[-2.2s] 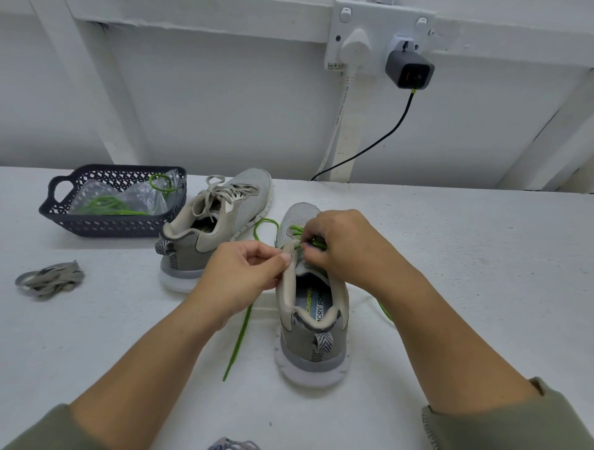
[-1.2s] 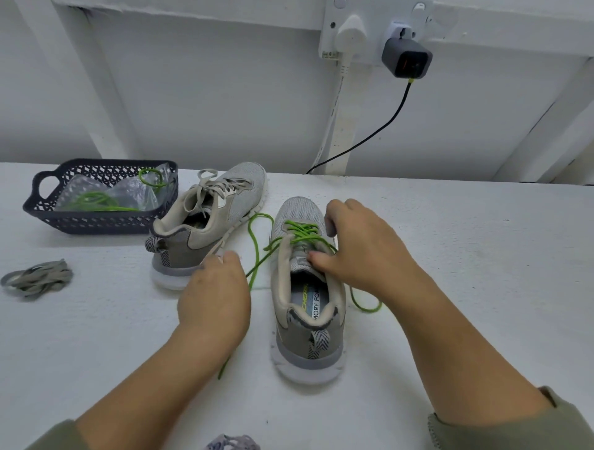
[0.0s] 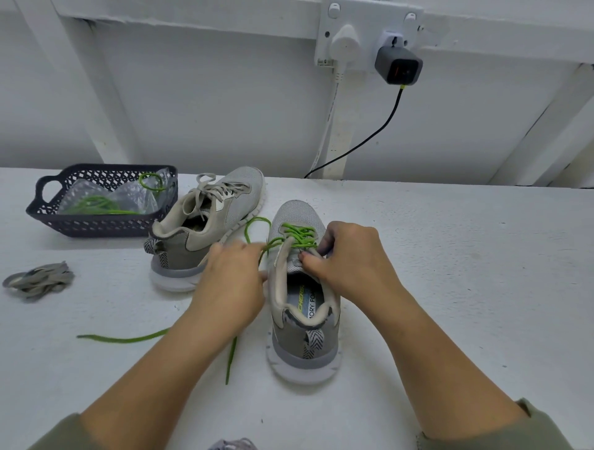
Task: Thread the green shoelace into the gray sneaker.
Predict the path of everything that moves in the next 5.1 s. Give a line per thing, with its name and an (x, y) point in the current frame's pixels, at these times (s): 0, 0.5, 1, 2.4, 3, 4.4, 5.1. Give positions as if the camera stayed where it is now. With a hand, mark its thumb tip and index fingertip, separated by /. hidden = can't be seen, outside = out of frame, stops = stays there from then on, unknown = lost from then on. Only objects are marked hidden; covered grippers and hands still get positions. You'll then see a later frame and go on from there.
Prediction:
left hand: (260, 265)/(262, 252) (259, 256)/(265, 260) (287, 237)/(290, 246) (263, 192)/(261, 209) (285, 206)/(283, 207) (308, 180)/(311, 184) (291, 211)/(302, 198)
right hand: (302, 251)/(322, 255) (301, 251)/(319, 254) (304, 252)/(321, 256) (322, 218)/(322, 228) (313, 226)/(313, 196) (324, 220)/(302, 201) (312, 188)/(314, 211)

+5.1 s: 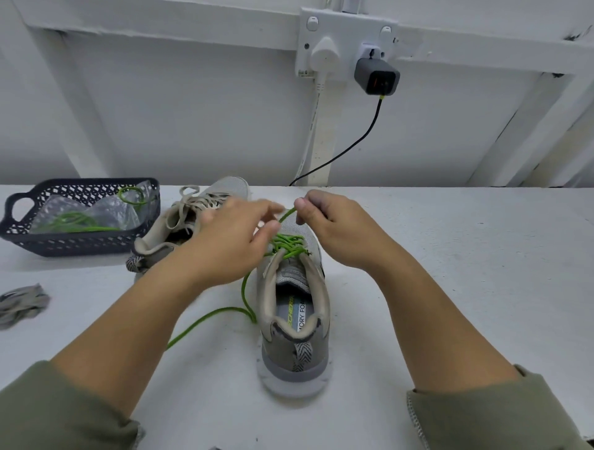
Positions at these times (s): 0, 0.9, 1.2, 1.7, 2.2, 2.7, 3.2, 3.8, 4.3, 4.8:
green shoelace: (286, 243) (292, 246) (296, 248) (292, 247) (294, 251) (296, 250) (296, 252) (295, 251) (293, 248) (287, 246)
left hand: (278, 222)/(288, 208) (290, 238)/(296, 238) (299, 235)/(306, 226) (297, 244)/(298, 250) (300, 260)/(291, 265) (305, 251)/(297, 253) (305, 261)/(290, 246) (296, 260)/(290, 248) (295, 259)/(286, 243) (281, 260)/(260, 255)
right hand: (298, 199)/(301, 221) (311, 215)/(322, 244) (305, 257)/(313, 267) (310, 262)/(313, 271) (310, 263)/(312, 269) (313, 250)/(313, 265) (330, 259)/(327, 267) (336, 244)/(330, 251) (356, 285)/(355, 289) (319, 260)/(314, 247)

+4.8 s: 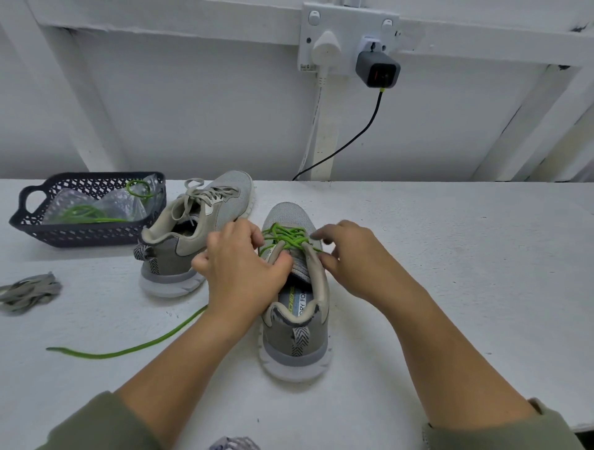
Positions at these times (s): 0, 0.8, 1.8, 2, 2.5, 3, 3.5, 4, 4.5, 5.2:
left hand: (283, 250)/(262, 244) (277, 256)/(267, 263) (283, 208)/(285, 204) (308, 201)/(306, 209) (272, 210)/(273, 217) (281, 263)/(269, 265) (263, 262)/(270, 267) (260, 258)/(273, 254) (247, 270)/(245, 245) (261, 256)/(265, 251)
right hand: (320, 251)/(315, 238) (322, 249)/(316, 251) (328, 189)/(334, 222) (318, 185)/(325, 218) (320, 173)/(293, 191) (304, 215)/(302, 214) (285, 253)/(285, 248) (276, 250)/(277, 247) (295, 256)/(321, 237) (298, 256)/(317, 246)

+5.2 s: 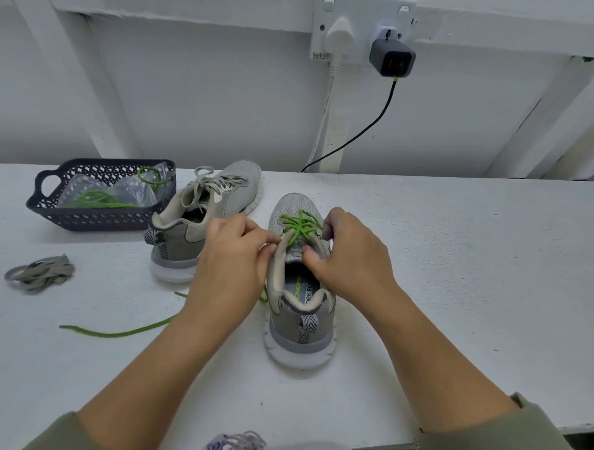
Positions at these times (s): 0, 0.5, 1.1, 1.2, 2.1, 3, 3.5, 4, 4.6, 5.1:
green shoelace: (300, 225) (296, 229) (297, 229) (297, 229) (295, 231) (291, 229) (289, 234) (294, 237) (295, 225) (294, 224)
left hand: (268, 245)/(272, 240) (242, 283)/(235, 279) (262, 242)/(267, 238) (257, 252)/(258, 254) (256, 223)/(261, 250) (300, 247)/(308, 243) (310, 254)/(297, 274) (288, 216)/(293, 207) (257, 214)/(259, 209) (236, 203)/(232, 171)
right hand: (305, 245)/(325, 236) (309, 247)/(324, 242) (308, 248)/(325, 245) (308, 248)/(325, 245) (312, 247)/(327, 245) (313, 226)/(288, 235) (283, 224)/(282, 237) (292, 219)/(294, 238) (323, 180)/(332, 215) (308, 195)/(306, 224)

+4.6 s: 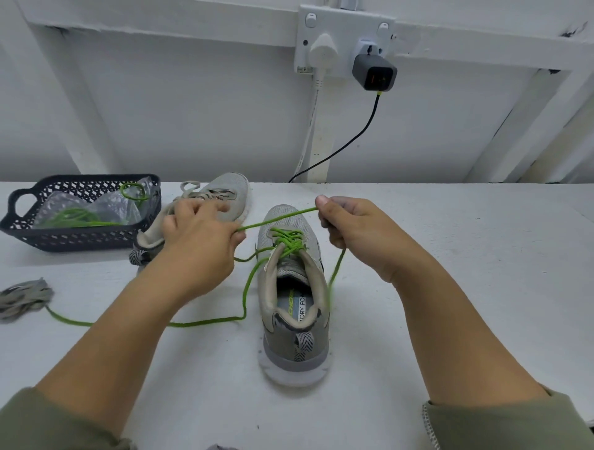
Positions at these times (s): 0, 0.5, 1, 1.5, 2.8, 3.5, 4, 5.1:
left hand: (247, 229)/(248, 223) (225, 219)/(220, 187) (284, 237)/(288, 215) (296, 266)/(290, 266) (305, 265)/(297, 259) (279, 270)/(251, 246) (276, 269)/(243, 249) (235, 190)/(257, 210)
right hand: (313, 195)/(323, 229) (299, 210)/(298, 239) (289, 235)/(299, 236) (302, 274)/(312, 266) (326, 255)/(325, 264) (340, 261)/(331, 246) (330, 258)/(317, 257) (320, 202)/(298, 181)

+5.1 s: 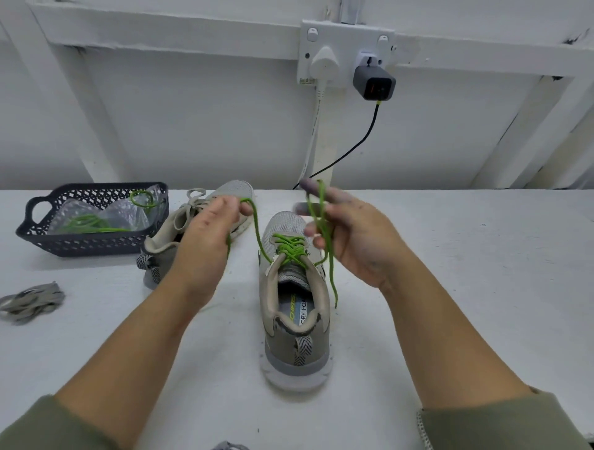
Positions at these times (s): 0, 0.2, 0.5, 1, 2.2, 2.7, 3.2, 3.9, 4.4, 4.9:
green shoelace: (291, 248) (290, 246) (289, 249) (283, 248) (287, 240) (281, 238) (286, 241) (288, 241) (290, 246) (290, 253)
left hand: (238, 196)/(258, 216) (250, 196)/(266, 206) (263, 193)/(266, 210) (295, 173)/(276, 179) (271, 190)/(269, 211) (270, 202)/(251, 214) (234, 180)/(240, 201) (266, 212)/(270, 241) (228, 224)/(209, 258) (262, 260)/(267, 253)
right hand: (320, 208)/(298, 188) (297, 215)/(300, 189) (277, 192)/(291, 236) (284, 235)/(289, 223) (324, 222)/(309, 209) (289, 225)/(284, 218) (344, 226)/(341, 245) (300, 227)/(299, 229) (328, 253)/(338, 259) (318, 271)/(320, 277)

